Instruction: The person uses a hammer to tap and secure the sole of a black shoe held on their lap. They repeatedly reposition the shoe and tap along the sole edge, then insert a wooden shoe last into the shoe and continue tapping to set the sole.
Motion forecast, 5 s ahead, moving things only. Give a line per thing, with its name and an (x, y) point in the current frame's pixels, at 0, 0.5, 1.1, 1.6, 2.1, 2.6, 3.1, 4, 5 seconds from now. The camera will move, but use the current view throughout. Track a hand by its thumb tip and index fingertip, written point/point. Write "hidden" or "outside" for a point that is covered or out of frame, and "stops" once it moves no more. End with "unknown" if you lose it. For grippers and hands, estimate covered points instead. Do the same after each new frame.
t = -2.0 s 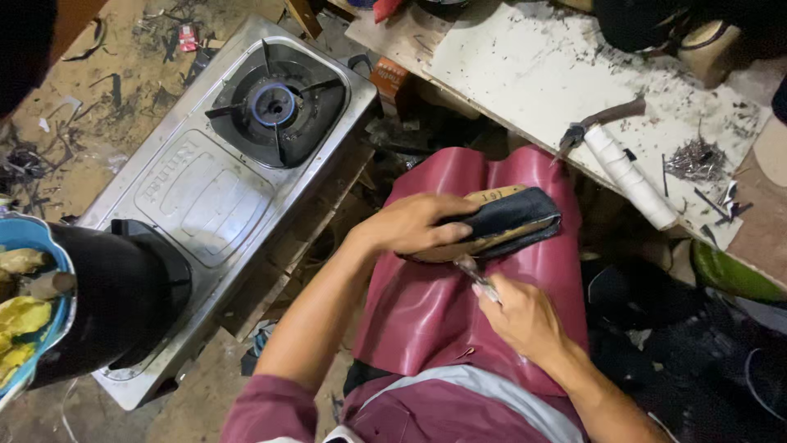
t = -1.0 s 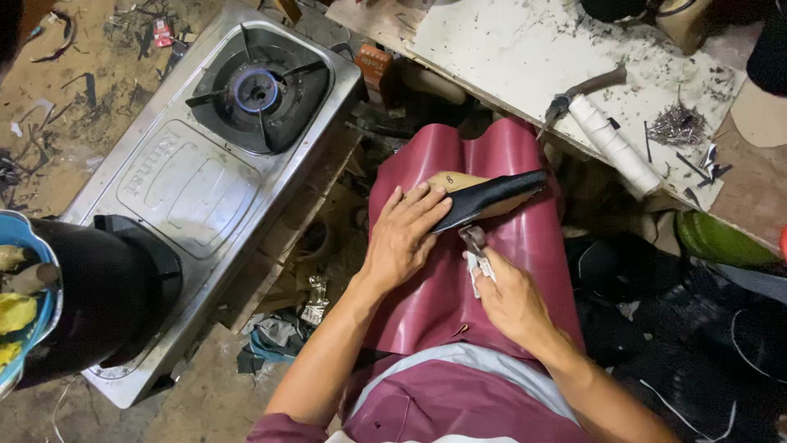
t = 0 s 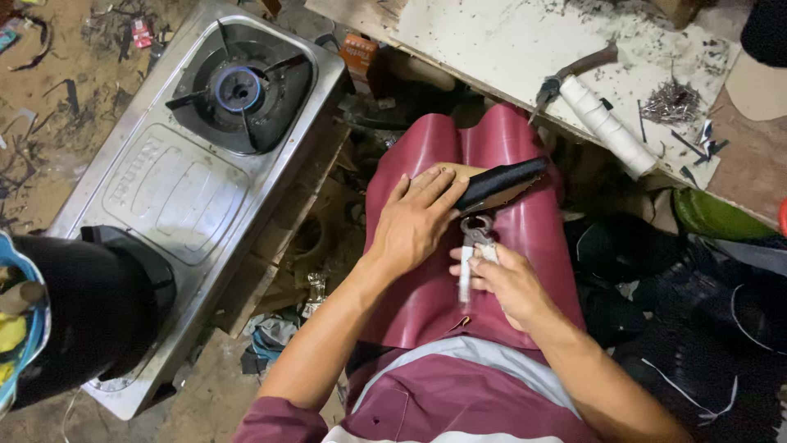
black shoe on a wooden last: (473, 188) (479, 188) (489, 182) (468, 185) (466, 182) (482, 264) (496, 271) (496, 271) (502, 278)
metal pincers with white handles: (476, 252) (501, 231) (498, 223) (502, 209) (482, 219) (541, 257) (534, 241) (529, 242) (538, 250)
left hand: (453, 216)/(461, 180) (455, 219)/(464, 179) (475, 204)/(479, 155) (415, 221)/(405, 180) (410, 215)/(413, 177) (488, 246)/(482, 184) (512, 242)/(516, 184) (506, 231)/(525, 189) (523, 228)/(535, 202)
right hand: (475, 256)/(461, 246) (503, 244)/(501, 233) (491, 229)/(501, 226) (497, 214)/(508, 217) (477, 224)/(490, 224) (532, 262)/(518, 251) (569, 266)/(542, 218) (547, 266)/(539, 219) (547, 282)/(553, 229)

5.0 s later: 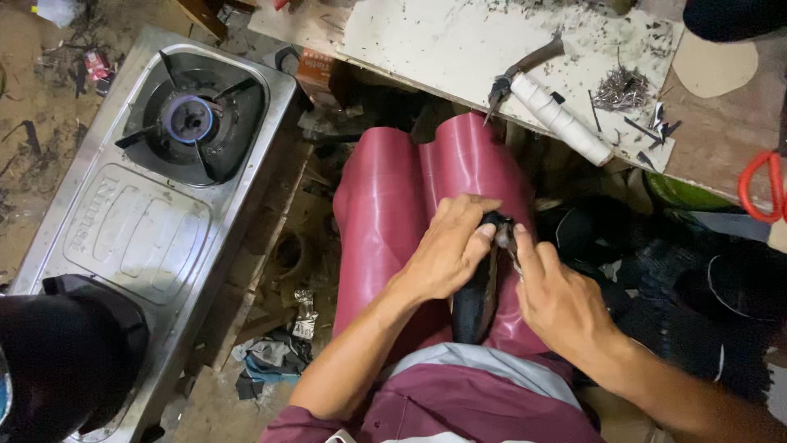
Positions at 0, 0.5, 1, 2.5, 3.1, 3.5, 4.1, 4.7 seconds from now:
black shoe on a wooden last: (475, 283) (469, 286) (461, 274) (401, 217) (410, 222) (410, 222) (413, 232) (433, 209)
metal pincers with white handles: (510, 249) (512, 249) (559, 294) (445, 244) (425, 257) (426, 260) (429, 280) (510, 335)
left hand: (490, 231)/(499, 203) (480, 236)/(484, 213) (440, 200)/(464, 206) (384, 228)/(379, 194) (394, 233)/(386, 199) (393, 240)/(385, 207) (403, 254)/(398, 224) (359, 211)/(367, 190)
right hand: (523, 279)/(522, 226) (512, 266)/(520, 259) (513, 270)/(510, 259) (439, 248)/(432, 242) (430, 264)/(417, 222) (434, 275)/(420, 228) (436, 299)/(428, 252) (511, 317)/(503, 282)

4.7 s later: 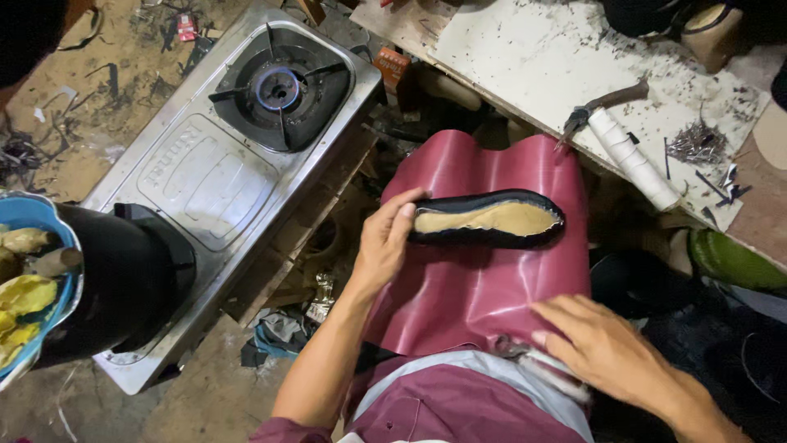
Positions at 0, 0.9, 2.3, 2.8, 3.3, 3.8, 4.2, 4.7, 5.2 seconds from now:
black shoe on a wooden last: (484, 219) (496, 214) (501, 214) (498, 212) (492, 210) (495, 215) (508, 217) (484, 217) (489, 216)
hammer with white-wrapped handle: (619, 145) (605, 135) (484, 238) (541, 294) (507, 236) (630, 235) (580, 236) (584, 247) (514, 239)
left hand: (414, 205)/(424, 187) (461, 241)/(448, 196) (458, 239)/(437, 187) (462, 233)/(437, 185) (459, 241)/(431, 187) (466, 249)/(465, 178) (474, 249)/(474, 193) (457, 251)/(442, 194) (460, 252)/(445, 193)
right hand: (540, 341)/(537, 305) (611, 159)/(630, 134) (489, 269)/(484, 233) (498, 276)/(495, 263) (516, 269)/(519, 253) (608, 278)/(600, 259) (561, 267)/(559, 250) (561, 275)/(567, 251) (511, 271)/(515, 236)

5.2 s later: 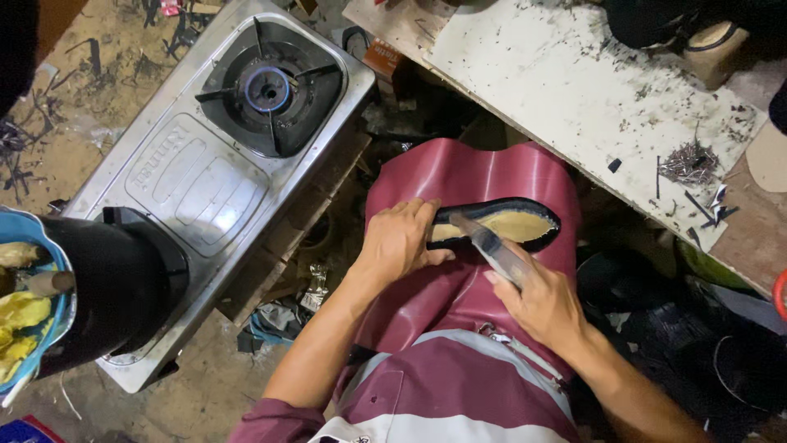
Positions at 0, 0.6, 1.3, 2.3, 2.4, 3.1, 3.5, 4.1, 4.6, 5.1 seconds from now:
black shoe on a wooden last: (480, 225) (485, 224) (481, 222) (465, 240) (469, 240) (499, 257) (477, 257) (480, 259) (479, 259) (489, 276)
hammer with white-wrapped handle: (502, 258) (585, 251) (635, 273) (606, 162) (604, 153) (614, 160) (605, 154) (544, 277) (534, 279) (608, 162)
left hand: (450, 259)/(437, 201) (460, 231)/(473, 186) (470, 244)/(472, 183) (444, 259)/(475, 239) (458, 268)/(474, 225) (464, 242)/(480, 196) (499, 222)/(488, 191) (502, 202)/(505, 196) (498, 204)/(498, 199) (485, 230)/(506, 233)
right hand: (498, 281)/(504, 247) (561, 275)/(566, 256) (595, 285)/(597, 279) (596, 191)/(612, 159) (596, 181)/(612, 146) (521, 299)/(500, 290) (588, 193)/(614, 167) (535, 309)/(538, 293) (531, 301)/(530, 298) (604, 194)/(620, 155)

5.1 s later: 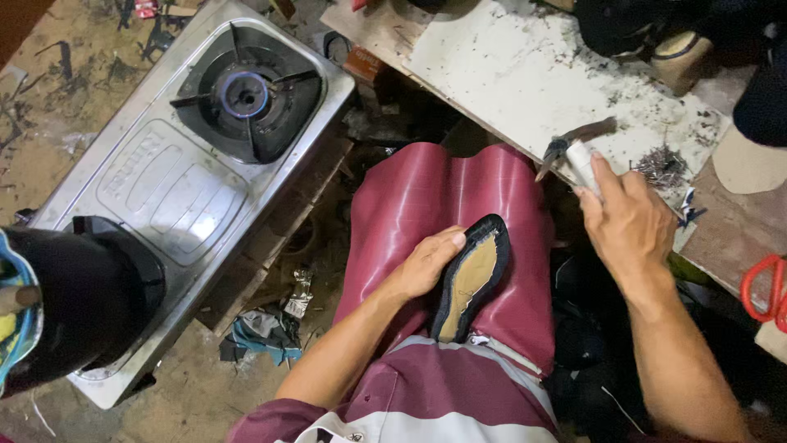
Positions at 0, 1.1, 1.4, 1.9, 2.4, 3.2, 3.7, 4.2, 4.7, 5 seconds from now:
black shoe on a wooden last: (471, 279) (499, 241) (487, 244) (461, 243) (466, 271) (467, 284) (426, 306) (414, 294) (412, 298) (402, 292)
hammer with white-wrapped handle: (583, 166) (591, 167) (591, 167) (591, 167) (591, 167) (591, 167) (591, 167) (579, 160) (544, 291) (526, 238)
left hand: (467, 234)/(487, 236) (445, 175)/(478, 148) (428, 176)/(474, 158) (396, 169)/(460, 156) (410, 185)/(462, 205) (398, 227)/(435, 216) (399, 230)/(438, 244) (413, 226)/(446, 235) (411, 234)/(442, 240) (396, 225)/(428, 221)
right hand: (580, 197)/(595, 159) (516, 291)/(522, 242) (505, 296)/(515, 248) (477, 311)/(498, 286) (463, 327)/(485, 319) (467, 326)/(477, 335) (535, 234)/(553, 206) (585, 176)/(592, 152) (533, 307)/(518, 285) (520, 263)/(517, 239)

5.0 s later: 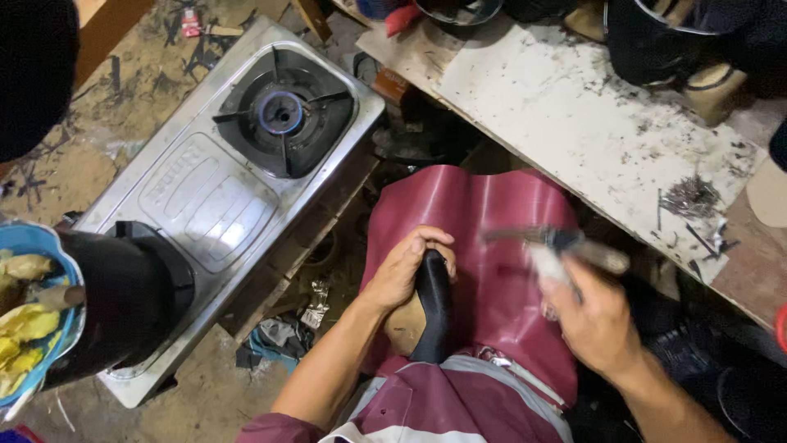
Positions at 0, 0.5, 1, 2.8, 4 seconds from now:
black shoe on a wooden last: (422, 310) (423, 310) (493, 219) hidden hidden
hammer with white-wrapped handle: (551, 263) (593, 162) (603, 172) stops
left hand: (420, 244)/(450, 241) (427, 263)/(438, 255) (449, 138)/(460, 130) (410, 366)/(427, 345) (420, 196)/(427, 185)
right hand: (543, 287)/(540, 263) (584, 182)/(584, 156) (480, 311)/(488, 281) outside (518, 246)/(524, 211)

